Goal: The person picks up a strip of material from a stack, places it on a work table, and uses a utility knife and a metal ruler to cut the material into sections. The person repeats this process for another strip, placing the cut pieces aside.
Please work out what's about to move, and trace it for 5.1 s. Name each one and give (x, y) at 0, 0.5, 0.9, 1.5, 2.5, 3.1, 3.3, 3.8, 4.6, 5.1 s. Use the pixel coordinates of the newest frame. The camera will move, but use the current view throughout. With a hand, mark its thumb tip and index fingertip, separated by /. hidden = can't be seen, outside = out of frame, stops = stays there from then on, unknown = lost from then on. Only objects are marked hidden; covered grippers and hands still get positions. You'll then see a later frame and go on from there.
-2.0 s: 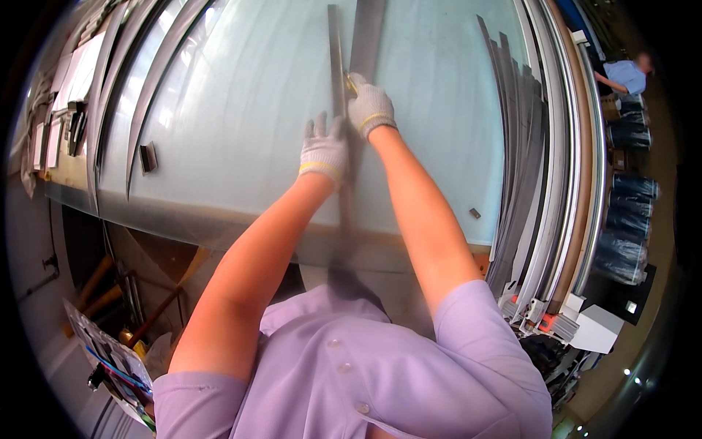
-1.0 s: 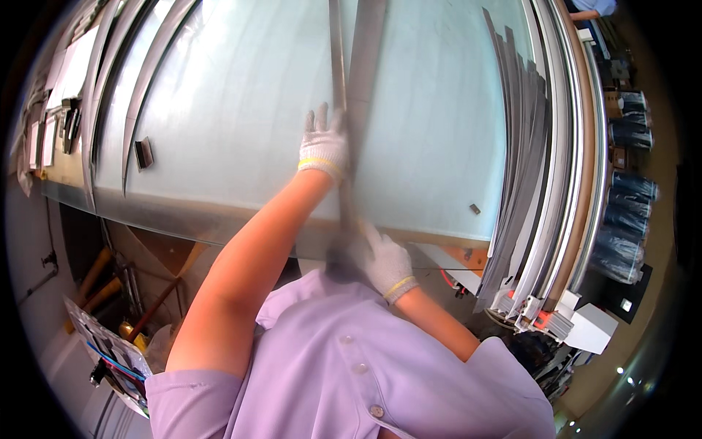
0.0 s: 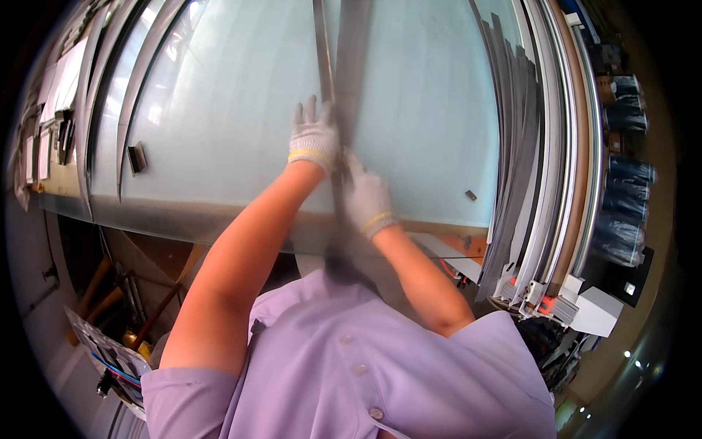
yellow and black utility knife: (347, 165) (369, 199) (340, 61) (351, 194) (339, 110) (350, 206) (377, 202) (425, 200) stops
long metal ruler: (332, 113) (331, 106) (329, 102) (329, 112) (329, 106) (328, 113) (328, 109) (322, 99) (356, 148) (355, 150)
right hand: (354, 182)/(351, 152) (370, 206)/(367, 177) (345, 73)/(343, 54) (354, 212)/(355, 183) (346, 131)/(343, 105) (357, 225)/(355, 193) (374, 215)/(385, 190) (334, 197)/(349, 172) (374, 242)/(378, 217) (370, 244)/(371, 225)

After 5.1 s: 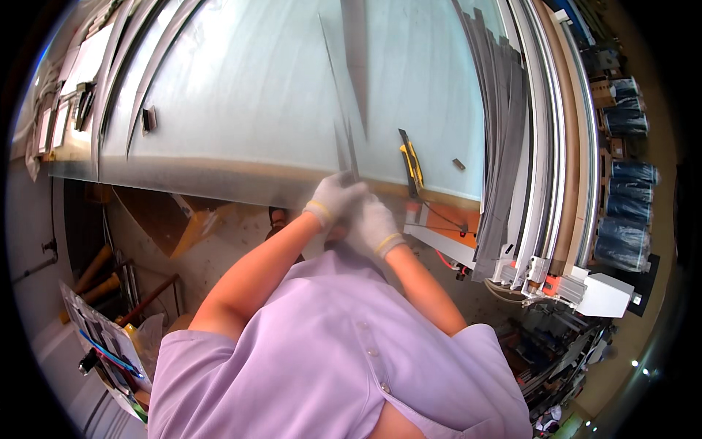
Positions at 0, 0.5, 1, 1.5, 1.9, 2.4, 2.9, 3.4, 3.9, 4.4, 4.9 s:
yellow and black utility knife: (410, 162) (410, 162) (410, 162) (411, 155) (394, 124) (381, 105) (376, 102) (383, 231) (357, 164) (342, 108) (378, 129)
long metal ruler: (346, 123) (355, 115) (360, 108) (360, 108) (360, 108) (337, 109) (308, 127) (308, 135) (286, 108) (293, 107) (293, 107)
long gray strip: (355, 46) (355, 46) (355, 46) (355, 46) (355, 46) (355, 46) (355, 46) (355, 46) (355, 46) (333, 22) outside
small triangular gray offcut: (341, 151) (350, 160) (306, 170) (168, 225) hidden hidden hidden hidden hidden hidden hidden
left hand: (360, 184)/(356, 181) (336, 193)/(334, 195) (305, 210)/(306, 215) (184, 230)/(191, 229) (264, 151)/(265, 146) (334, 101)/(336, 78) (314, 127)/(311, 106) (309, 130)/(305, 110) (291, 93)/(289, 79) (327, 107)/(313, 98) (212, 49)/(214, 42)
right hand: (358, 210)/(360, 193) (376, 201)/(384, 177) (319, 187)/(317, 176) (407, 165)/(425, 145) (399, 140)/(404, 121) (385, 121)/(387, 102) (381, 119)/(387, 101) (372, 237)/(382, 229) (358, 182)/(370, 160) (341, 122)/(344, 100) (382, 147)/(392, 123)

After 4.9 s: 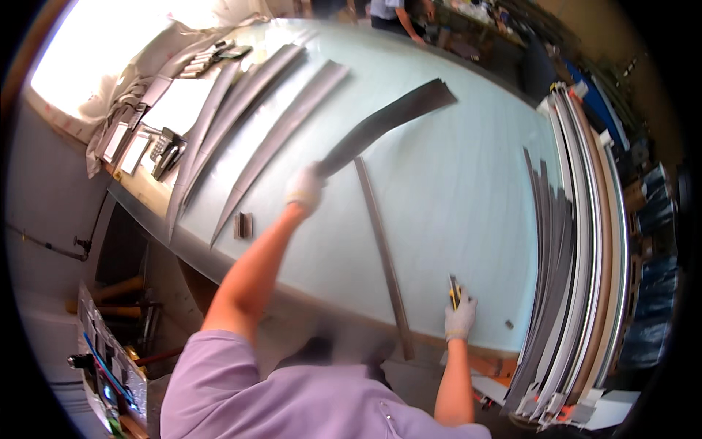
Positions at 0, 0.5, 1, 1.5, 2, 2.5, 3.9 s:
long metal ruler: (384, 258) (384, 258) (384, 258) (391, 271) (407, 268) (415, 276) (415, 276)
long gray strip: (375, 124) (282, 130) (296, 140) stops
long gray strip: hidden hidden hidden hidden hidden (541, 293) (592, 303)
left hand: (322, 178)/(324, 170) (239, 208)/(239, 203) (279, 189)/(268, 171) (416, 309)/(430, 285) (428, 293)/(442, 271) (487, 338)/(490, 316) unknown
right hand: (452, 307)/(465, 287) (452, 312)/(467, 293) (453, 295)/(466, 284) (509, 379)/(532, 377) (516, 378)/(523, 374) (495, 396)/(506, 384) (480, 329)/(517, 307)

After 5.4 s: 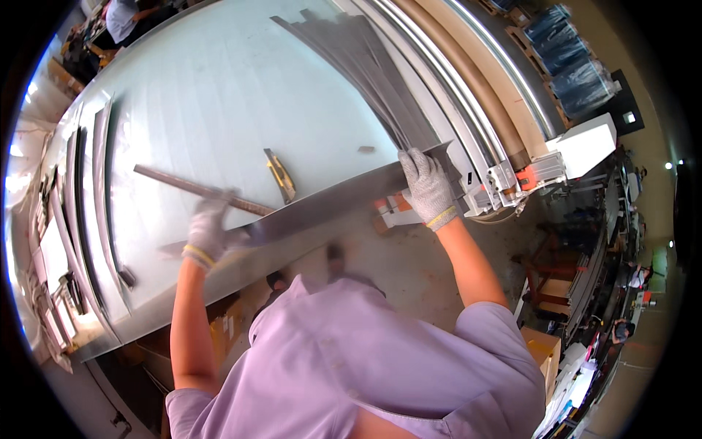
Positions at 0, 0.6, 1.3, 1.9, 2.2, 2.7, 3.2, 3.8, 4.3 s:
yellow and black utility knife: (280, 176) (280, 176) (309, 147) (325, 151) stops
long metal ruler: (202, 191) (202, 191) (202, 191) (225, 167) (290, 133) (312, 140) (312, 140) (312, 140) (318, 156)
long gray strip: (324, 205) (332, 161) (45, 168) (95, 205) (133, 198) (217, 175) (224, 146) (217, 141) (214, 137)
left hand: (238, 225)/(225, 189) (250, 205)/(251, 213) (32, 151)/(48, 135) (86, 191)/(98, 179) (111, 177)/(123, 166) (213, 159)/(223, 159) (212, 155)/(204, 152) (214, 153)/(214, 137) (218, 154)/(213, 132)
right hand: (406, 185)/(404, 153) (423, 133)/(420, 101) (304, 166)/(314, 150) (300, 207)/(314, 199) (325, 202)/(340, 193) (307, 265)/(316, 254) (281, 240)/(290, 230) (255, 212)/(266, 203) (352, 242)/(362, 229)

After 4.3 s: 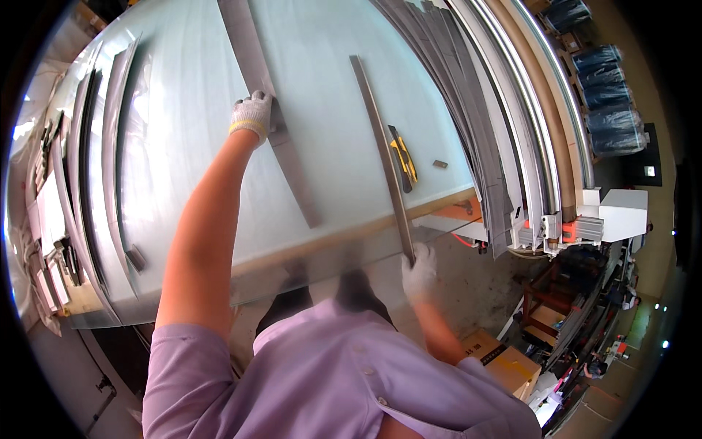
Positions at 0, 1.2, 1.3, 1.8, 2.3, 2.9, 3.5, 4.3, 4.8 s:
long metal ruler: (385, 156) (276, 157) (275, 157) (271, 167) stops
long gray strip: (268, 106) (276, 117) (278, 117) (285, 125) (288, 125) stops
right hand: (405, 257)/(417, 245) (336, 249)/(345, 234) (334, 249)/(344, 235) (329, 256)/(335, 241) stops

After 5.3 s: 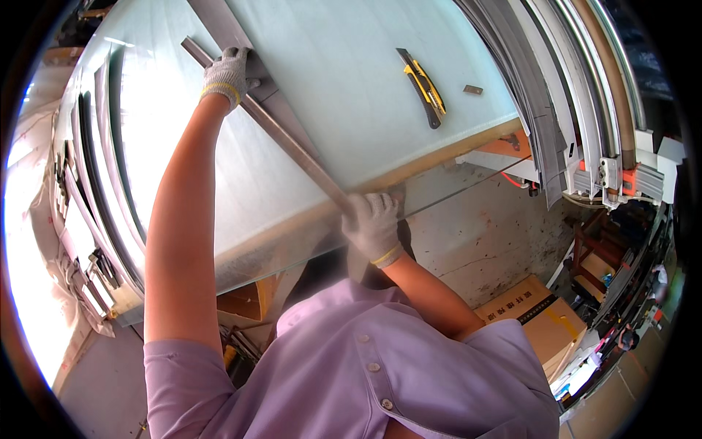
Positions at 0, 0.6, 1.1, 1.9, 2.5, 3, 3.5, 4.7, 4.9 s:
yellow and black utility knife: (422, 88) (420, 86) (392, 74) (275, 111) (353, 195) (283, 93) (296, 131) (285, 118) (328, 164)
long gray strip: (260, 75) (238, 66) (223, 82) stops
left hand: (254, 80)/(246, 50) (248, 79)/(234, 53) (293, 152)/(265, 120) (306, 155)/(264, 111) (307, 163)/(268, 114) unknown
right hand: (348, 213)/(355, 195) (426, 123)/(438, 105) (392, 93)/(403, 81) (290, 123)/(270, 102) (376, 214)/(356, 183) (294, 106)/(275, 83) (315, 146)/(292, 120) (304, 133)/(280, 109) (349, 182)/(326, 153)

